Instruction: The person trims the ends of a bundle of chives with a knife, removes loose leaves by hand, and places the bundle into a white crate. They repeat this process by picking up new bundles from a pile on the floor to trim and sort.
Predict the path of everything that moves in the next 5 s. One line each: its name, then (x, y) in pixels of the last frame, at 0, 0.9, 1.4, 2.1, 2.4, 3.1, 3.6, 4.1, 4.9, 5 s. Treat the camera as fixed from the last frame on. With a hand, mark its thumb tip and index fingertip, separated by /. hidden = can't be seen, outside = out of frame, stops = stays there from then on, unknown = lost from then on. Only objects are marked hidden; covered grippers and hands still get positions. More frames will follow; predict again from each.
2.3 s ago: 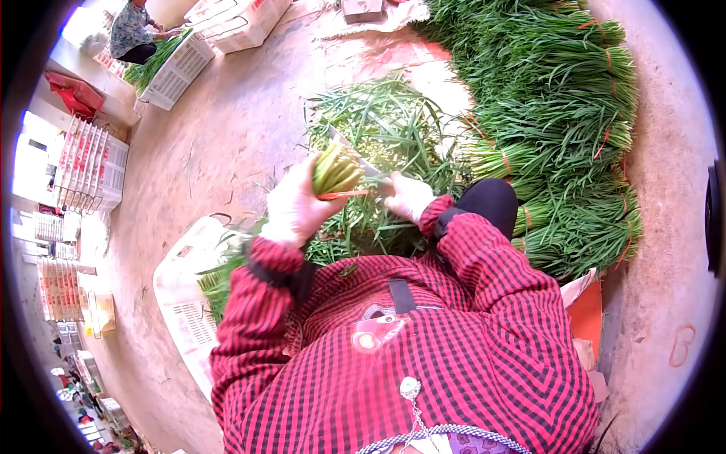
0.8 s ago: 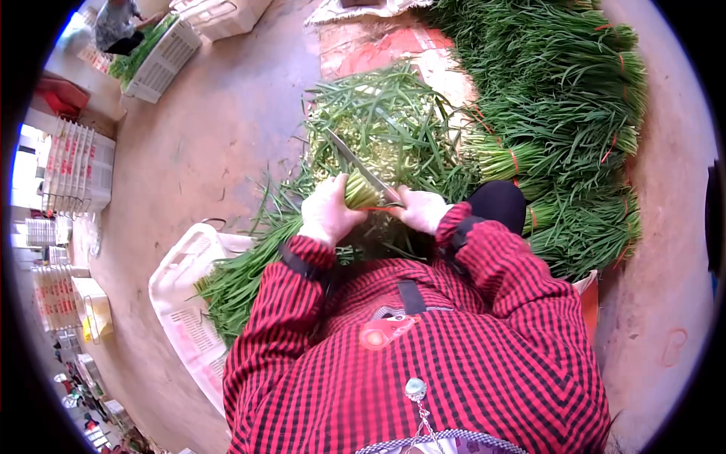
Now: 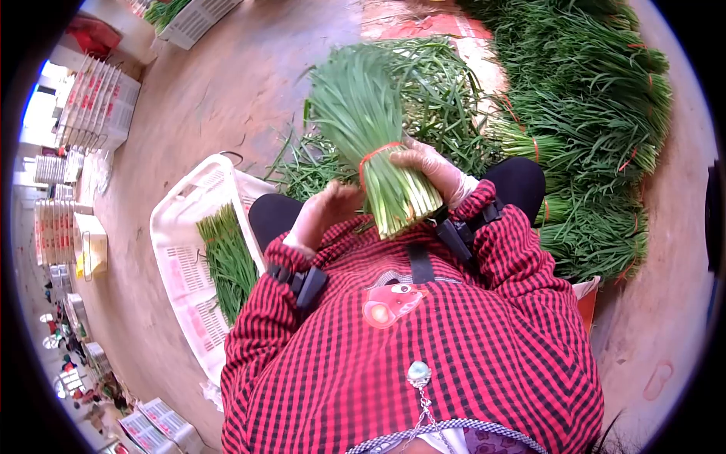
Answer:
chive bundle with orange tie: (369, 138) (268, 155) (227, 184) (225, 190) (223, 198) (263, 134) (297, 150) (289, 136) (286, 149) (287, 152)
left hand: (333, 182)/(356, 190) (244, 156)/(265, 138) (193, 190)/(205, 168) (188, 203)/(199, 178) (191, 214)/(200, 188) (258, 152)/(263, 139) (255, 157)/(272, 148) (265, 138)/(278, 135) (251, 143)/(267, 138) (243, 145)/(260, 140)
right hand: (392, 153)/(380, 144) (347, 217)/(356, 210) (439, 233)/(445, 233) (340, 226)/(342, 224) (437, 186)/(434, 174) (255, 125)/(271, 85) (378, 100)/(378, 106) (343, 143)/(340, 138) (332, 126)/(335, 132) (365, 87)/(363, 95)

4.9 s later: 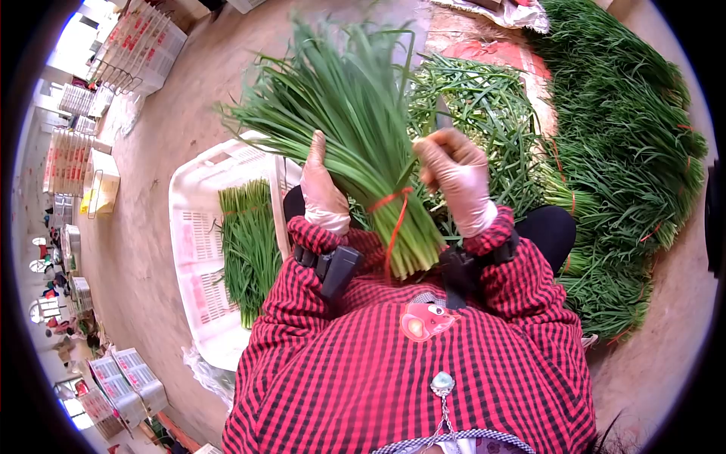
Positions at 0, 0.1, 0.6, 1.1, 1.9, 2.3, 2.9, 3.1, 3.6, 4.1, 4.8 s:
chive bundle with orange tie: (354, 148) (352, 150) (346, 143) (359, 154) (421, 158) (394, 126) (401, 158) (401, 151) (404, 162) (399, 159) (313, 111)
left hand: (318, 132)/(334, 130) (309, 131)/(326, 130) (316, 130)/(336, 127) (328, 132)/(349, 132) (373, 160)/(383, 178) (390, 128)/(390, 123) (355, 141)/(367, 138) (379, 139)/(381, 132) (360, 146)/(367, 143) (334, 133)/(346, 134) (307, 175)/(308, 146)
right hand: (420, 144)/(420, 150) (466, 116)/(460, 123) (387, 181)/(378, 143) (388, 181)/(389, 175) (430, 189)/(420, 181) (404, 134)/(410, 109) (461, 143)/(461, 136) (450, 128)/(448, 122) (444, 132)/(444, 133) (409, 179)/(403, 180) (348, 189)/(340, 129)

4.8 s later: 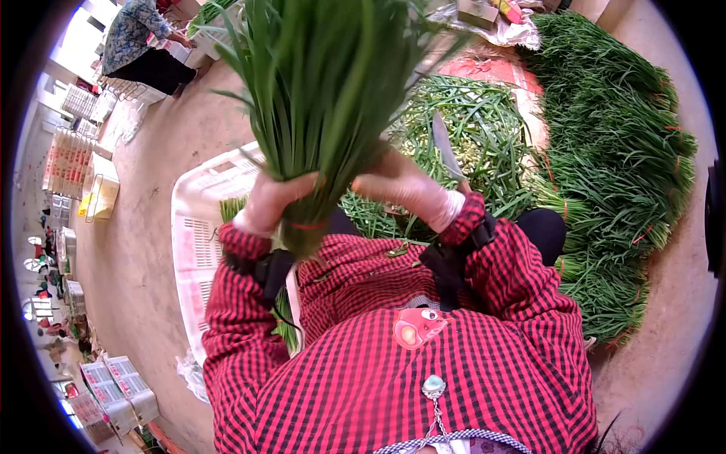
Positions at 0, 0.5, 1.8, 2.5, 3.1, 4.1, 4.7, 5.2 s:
chive bundle with orange tie: (323, 119) (316, 228) (276, 242) (297, 244) (292, 245) (278, 220) (338, 244) (340, 240)
left hand: (316, 177)/(317, 152) (255, 256)/(251, 229) (258, 293)/(266, 274) (270, 275)/(286, 274) (277, 275)/(288, 272) (273, 276)/(263, 252) (298, 277)/(291, 248) (303, 279)/(291, 249)
right hand: (356, 187)/(346, 137) (386, 177)/(372, 172) (355, 208)/(351, 204) (389, 167)/(389, 163) (337, 208)/(340, 204) (394, 170)/(395, 146) (424, 173)/(420, 172) (393, 195)/(392, 187)

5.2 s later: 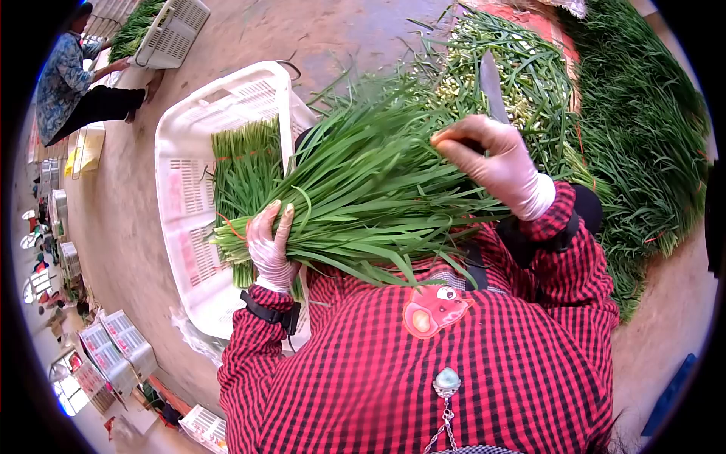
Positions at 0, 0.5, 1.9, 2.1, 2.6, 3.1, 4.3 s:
chive bundle with orange tie: (357, 199) (340, 201) (269, 59) (312, 20) (365, 30) (408, 43) (408, 43)
left hand: (305, 239)/(291, 206) (283, 233)/(291, 208) (250, 51)/(272, 51) (302, 6)/(315, 15) (387, 90)/(383, 98) (399, 126)/(396, 129) (607, 86)/(572, 57)
right hand: (442, 151)/(440, 139) (411, 152)/(408, 145) (592, 271)/(593, 270) (558, 301)/(558, 303) (590, 316)/(586, 316) (617, 274)/(621, 276) (642, 252)/(659, 218)

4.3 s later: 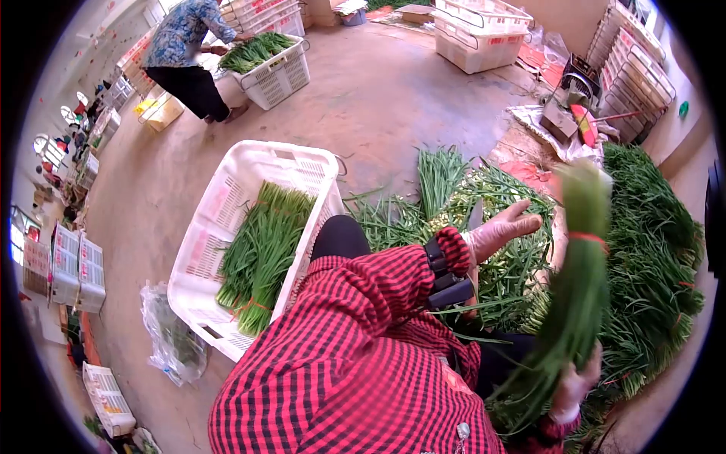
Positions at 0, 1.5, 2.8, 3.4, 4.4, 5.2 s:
knife with wooden handle: (474, 221) (515, 273) hidden hidden (445, 251) (445, 251)
chive bundle with long orange tie: (571, 289) (414, 241) (423, 213) (475, 244) (388, 212) (369, 204)
left hand: (536, 220)/(529, 205) (470, 279)/(481, 224) (484, 272)/(512, 228) (430, 323)/(464, 277) (366, 182)/(388, 182) (343, 179)/(364, 174)
right hand: (568, 357)/(590, 329) (505, 322)/(513, 312) (473, 290)/(482, 284) (483, 292)/(463, 283) (431, 297)/(436, 277) (419, 323)/(427, 319)

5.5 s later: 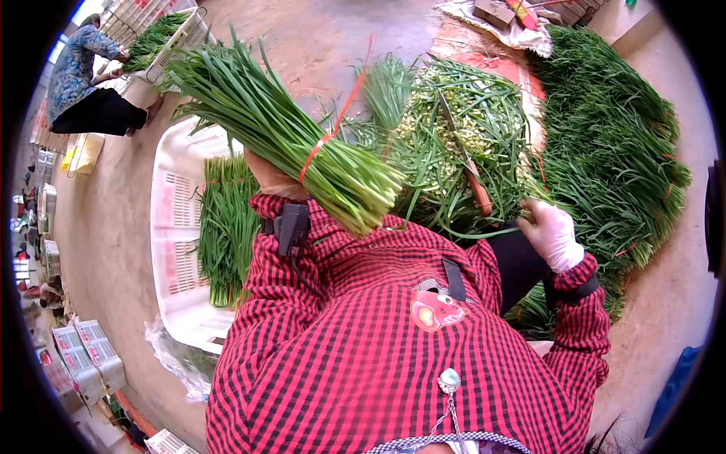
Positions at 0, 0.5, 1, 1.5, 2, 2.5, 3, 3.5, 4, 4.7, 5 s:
chive bundle with long orange tie: (289, 136) (315, 131) (271, 141) (309, 133) (316, 141) (320, 137) (268, 133) (380, 110) (371, 109) (398, 138) (424, 88)
left hand: (250, 126)/(272, 109) (281, 121)/(303, 104) (232, 135)/(252, 112) (268, 120)/(293, 105) (279, 120)/(300, 109) (281, 118)/(301, 106) (227, 129)/(247, 112) (340, 106)/(360, 98) (339, 103)/(355, 100) (361, 103)/(391, 106) (411, 99)/(408, 91)
right hand: (523, 219)/(524, 210) (393, 208)/(400, 213) (490, 220)/(492, 208) (411, 204)/(413, 195) (463, 176)/(462, 157) (410, 217)/(418, 212) (504, 204)/(516, 174) (456, 77)/(456, 69) (450, 138)/(452, 117) (434, 179)/(400, 171) (436, 87)/(438, 80)

